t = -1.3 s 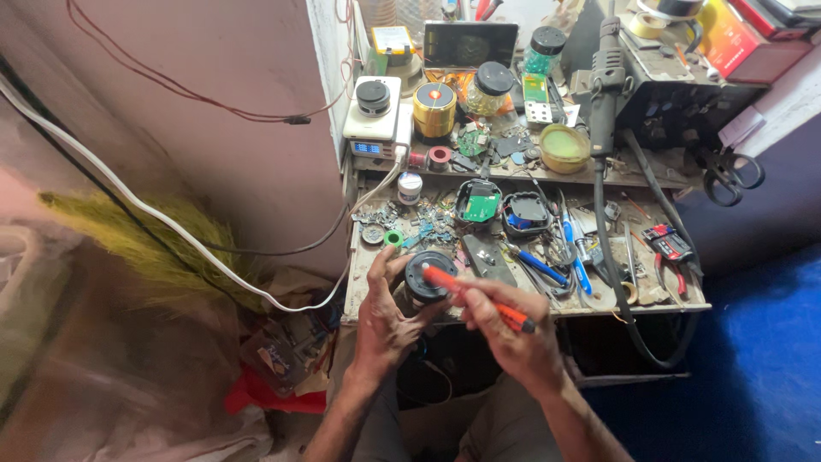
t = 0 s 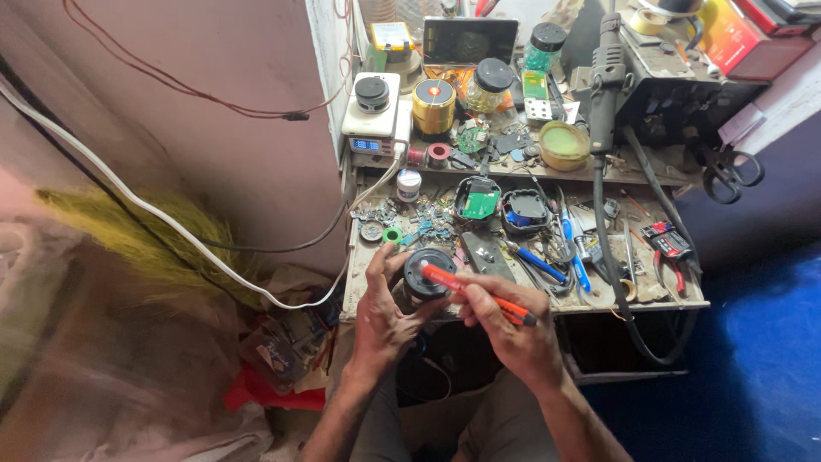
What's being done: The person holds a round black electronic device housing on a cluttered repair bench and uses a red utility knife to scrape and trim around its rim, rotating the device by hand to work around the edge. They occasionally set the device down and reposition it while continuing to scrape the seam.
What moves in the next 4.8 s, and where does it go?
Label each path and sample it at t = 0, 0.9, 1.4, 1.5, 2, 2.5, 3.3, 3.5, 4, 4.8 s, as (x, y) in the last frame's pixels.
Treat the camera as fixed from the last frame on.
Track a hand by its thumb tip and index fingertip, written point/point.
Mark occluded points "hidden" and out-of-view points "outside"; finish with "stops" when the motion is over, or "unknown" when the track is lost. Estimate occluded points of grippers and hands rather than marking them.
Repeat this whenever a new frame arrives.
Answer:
red utility knife: (477, 295) (480, 290) (518, 299) (518, 310) (518, 309) (523, 312) (529, 303) (517, 302) (515, 303) (524, 321)
left hand: (445, 302)/(388, 243) (446, 300)/(390, 243) (448, 300)/(419, 248) (448, 300)/(420, 250) (448, 300)/(422, 251) (449, 302)/(423, 252) (447, 300)/(421, 252) (448, 301)/(422, 251) (448, 301)/(420, 251) (449, 291)/(432, 250)
right hand: (474, 290)/(459, 275) (479, 284)/(464, 269) (523, 292)/(508, 277) (522, 305)/(507, 289) (514, 304)/(501, 290) (518, 305)/(504, 294) (525, 297)/(512, 284) (514, 296)/(501, 282) (512, 296)/(499, 283) (525, 315)/(511, 299)

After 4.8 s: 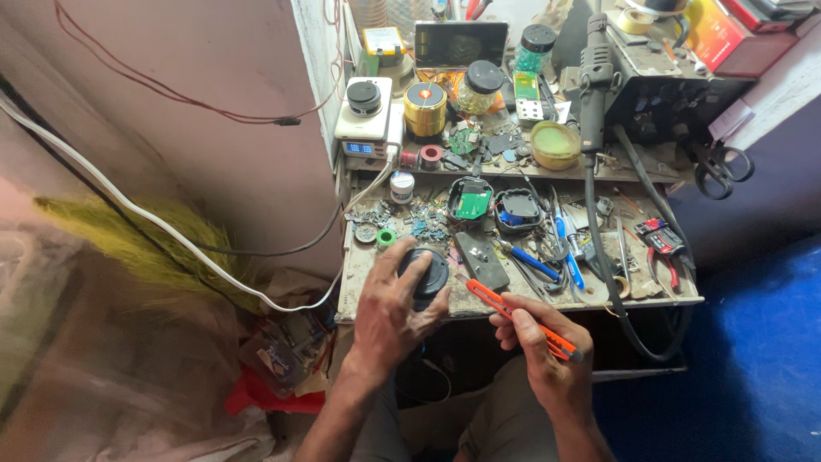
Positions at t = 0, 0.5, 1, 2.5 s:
red utility knife: (521, 320) (532, 316) (528, 318) (546, 316)
left hand: (445, 291)/(428, 251) (415, 277)/(392, 260) (454, 282)/(430, 239) (437, 297)/(403, 246)
right hand: (522, 314)/(507, 298) (534, 311)/(519, 294) (530, 314)/(517, 295) (550, 311)/(538, 290)

